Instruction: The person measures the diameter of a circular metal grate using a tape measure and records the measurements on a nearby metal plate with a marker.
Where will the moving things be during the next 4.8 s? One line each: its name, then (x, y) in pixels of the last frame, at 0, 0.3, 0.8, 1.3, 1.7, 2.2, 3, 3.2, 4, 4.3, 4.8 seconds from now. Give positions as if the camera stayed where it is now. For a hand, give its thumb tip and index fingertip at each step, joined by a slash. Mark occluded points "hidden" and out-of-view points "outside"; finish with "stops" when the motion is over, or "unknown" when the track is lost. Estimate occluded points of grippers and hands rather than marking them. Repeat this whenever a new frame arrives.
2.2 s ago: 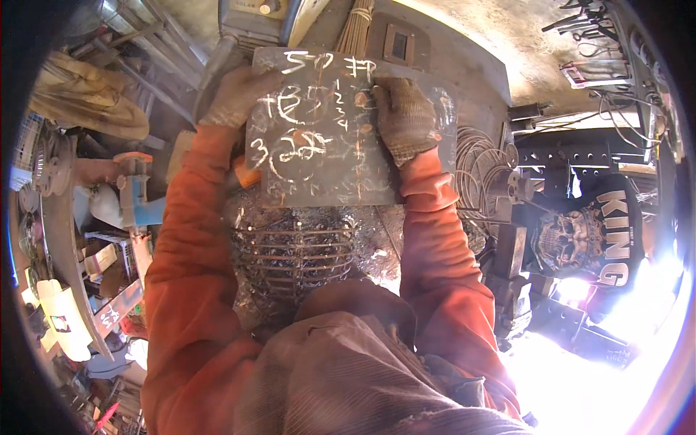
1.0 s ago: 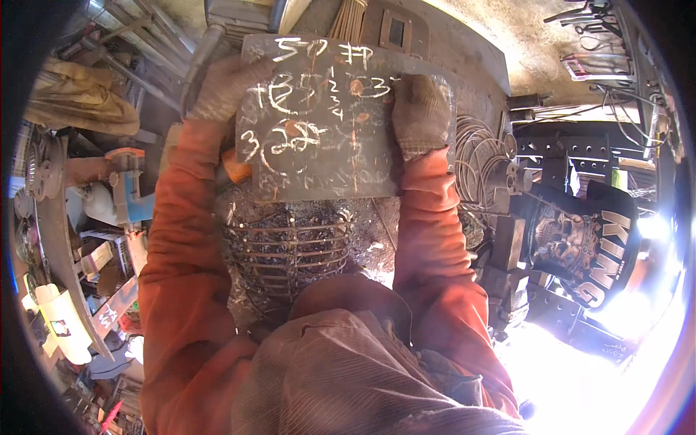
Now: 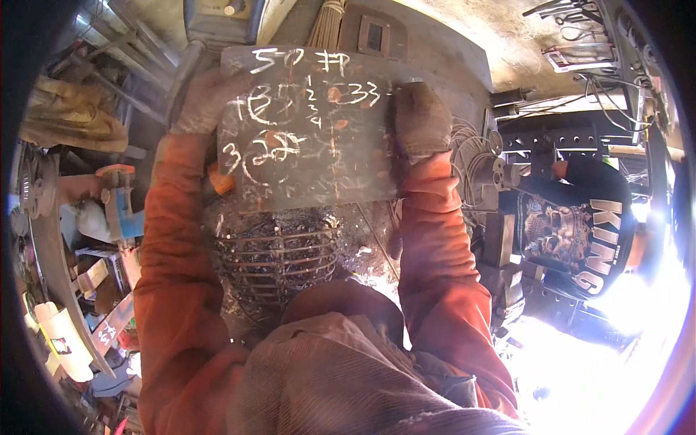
small white chalk marker: (394, 89) (412, 88) (407, 86) (407, 84) (404, 86) (324, 87) (336, 79) (326, 93) (392, 88) (413, 88) (396, 88)
right hand: (398, 94)/(403, 94) (410, 89)/(413, 83) (411, 87)/(412, 83) (407, 86)/(408, 80) (405, 87)/(407, 81) (329, 92)/(332, 83) (336, 86)/(339, 76) (330, 95)/(332, 87) (346, 120)/(348, 108) (412, 92)/(416, 87) (402, 89)/(405, 85)

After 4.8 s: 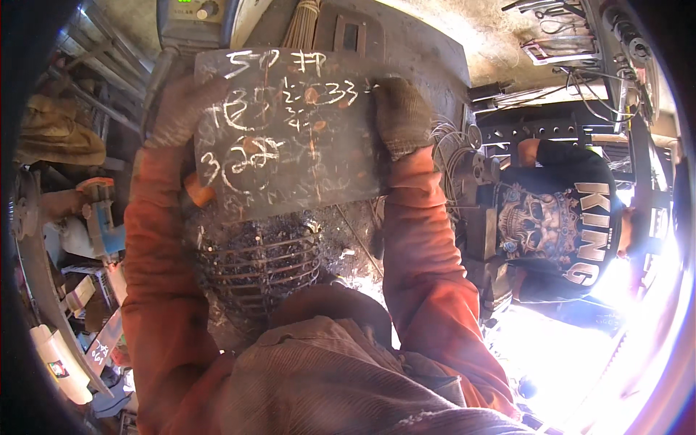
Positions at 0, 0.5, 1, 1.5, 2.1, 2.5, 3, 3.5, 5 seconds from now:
small white chalk marker: (375, 87) (391, 158) (404, 244) (351, 251) stops
yellow and black tape measure: hidden hidden (339, 293) (338, 293) (332, 331) (327, 357) (321, 344) (349, 327) (315, 367)
left hand: (222, 80)/(231, 75) (218, 82)/(225, 78) (141, 189)/(135, 165) (238, 318)/(231, 306) (324, 350)/(321, 335) (304, 344)/(307, 335) (308, 342)/(302, 328) (256, 347)/(260, 341) (229, 291)/(223, 285)
right hand: (381, 88)/(384, 84) (398, 97)/(405, 97) (401, 250)/(403, 239) (328, 294)/(329, 271) (328, 349)/(310, 325) (318, 359)/(305, 332) (316, 346)/(307, 319) (337, 326)/(333, 307) (322, 349)/(318, 342)

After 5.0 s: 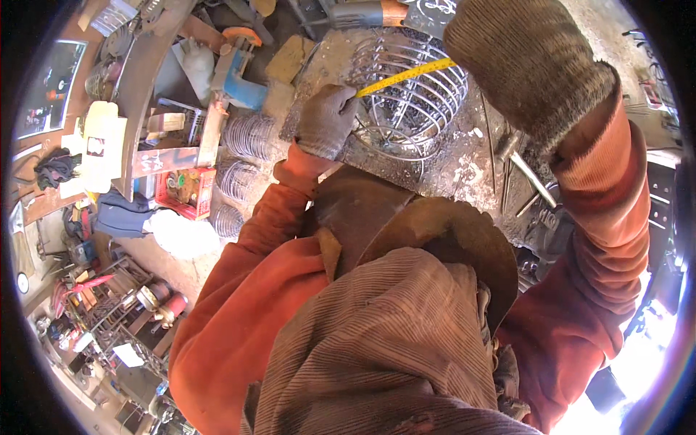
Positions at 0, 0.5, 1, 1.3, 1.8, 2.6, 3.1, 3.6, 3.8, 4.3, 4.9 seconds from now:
small white chalk marker: (477, 133) (477, 133) (477, 133) (477, 133) (477, 133) (477, 133) (477, 133) (477, 133) (477, 134) (493, 86) (506, 34)
yellow and black tape measure: (461, 60) (499, 102) (490, 138) (478, 138) (470, 136) (473, 165) (463, 155) (455, 166) (445, 155) stops
left hand: (356, 100)/(354, 92) (359, 102)/(352, 100) (359, 95)/(348, 98) (356, 98)/(347, 95) (381, 91)/(344, 97) (347, 77)/(315, 94) (352, 80)/(318, 95) (367, 99)/(340, 99) (369, 111)/(348, 96) (387, 104)/(383, 69) (394, 27)/(386, 35)
right hand: (467, 70)/(466, 63) (498, 103)/(501, 94) (480, 138)/(488, 134) (482, 143)/(489, 139) (464, 143)/(468, 135) (486, 168)/(489, 168) (470, 155)/(472, 151) (459, 155)/(469, 158) (479, 140)/(483, 138) (516, 44)/(516, 42) (504, 35)/(505, 32)

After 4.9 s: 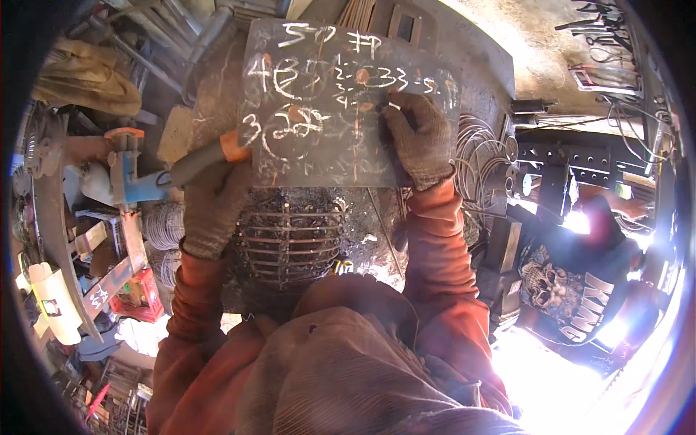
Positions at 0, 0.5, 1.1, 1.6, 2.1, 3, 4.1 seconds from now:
small white chalk marker: (394, 107) (385, 97) (392, 102) (397, 106) (398, 123) hidden (389, 133)
left hand: (247, 167)/(244, 167) (260, 167)/(260, 177) (254, 165)/(250, 178) (252, 166)/(249, 173) (247, 168)/(247, 175) (247, 159)/(243, 139) (258, 161)/(255, 149)
right hand: (392, 111)/(393, 101) (384, 106)/(387, 99) (384, 119)/(389, 111) (401, 112)/(404, 106) (405, 130)/(408, 117) (420, 126)/(424, 123) (389, 142)/(394, 132)

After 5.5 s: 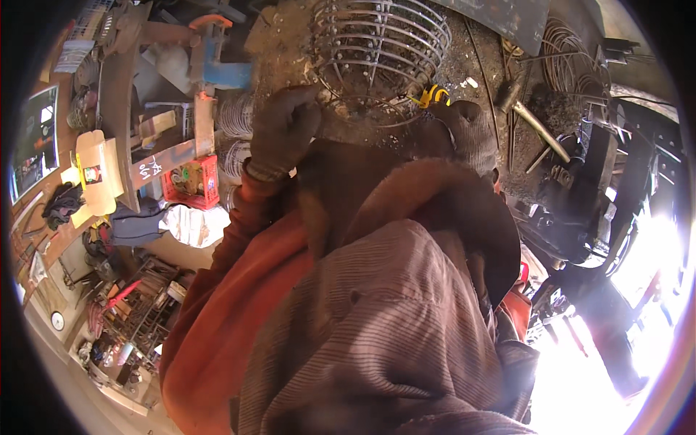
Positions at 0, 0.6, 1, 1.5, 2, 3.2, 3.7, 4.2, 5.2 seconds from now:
yellow and black tape measure: (437, 99) (441, 102) (492, 136) (469, 117) hidden (458, 111) (457, 109) hidden hidden
curved metal rod: hidden (372, 105) (375, 69) (372, 69) (359, 64) (371, 63) (372, 62) (376, 60) (382, 44)
left hand: (312, 110)/(315, 93) (328, 108)/(327, 94) (326, 98)/(325, 103) (320, 80)/(316, 73) (311, 79)/(309, 66) (318, 79)/(314, 66) (317, 77)/(312, 66) (321, 76)/(315, 70) (319, 59)/(313, 51)
right hand: (430, 133)/(437, 105) (436, 111)/(437, 86) (505, 135)/(488, 117) (463, 118)/(472, 115) (463, 115)/(480, 105) (448, 112)/(460, 87) (443, 106)/(456, 83) (429, 97)/(436, 92) (435, 89)/(437, 81)

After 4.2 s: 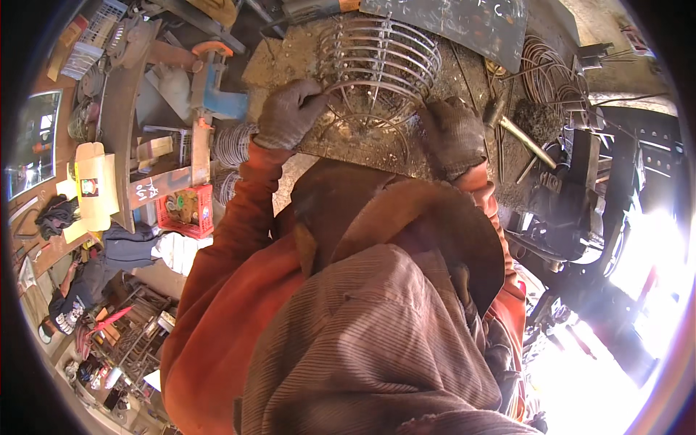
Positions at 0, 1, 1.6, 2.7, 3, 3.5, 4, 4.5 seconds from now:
small white chalk marker: (460, 102) (460, 102) (460, 102) (460, 102) (483, 102) (476, 38) (459, 16) (455, 16)
yellow and black tape measure: hidden hidden (448, 133) (458, 155) (466, 152) stops
curved metal rod: (375, 84) (382, 68) (406, 67) (394, 77) stops
left hand: (324, 100)/(318, 95) (325, 82)/(319, 76) (356, 87)/(349, 79) (302, 105)/(298, 98) (291, 75)/(285, 68) (334, 10)/(329, 8) (354, 17)/(351, 18) (356, 18)/(354, 26)
right hand: (423, 117)/(429, 113) (428, 110)/(429, 104) (437, 132)/(454, 112) (466, 141)/(474, 125) (485, 108)/(488, 94) (476, 38)/(480, 30) (462, 17)/(464, 12) (459, 15)/(459, 10)

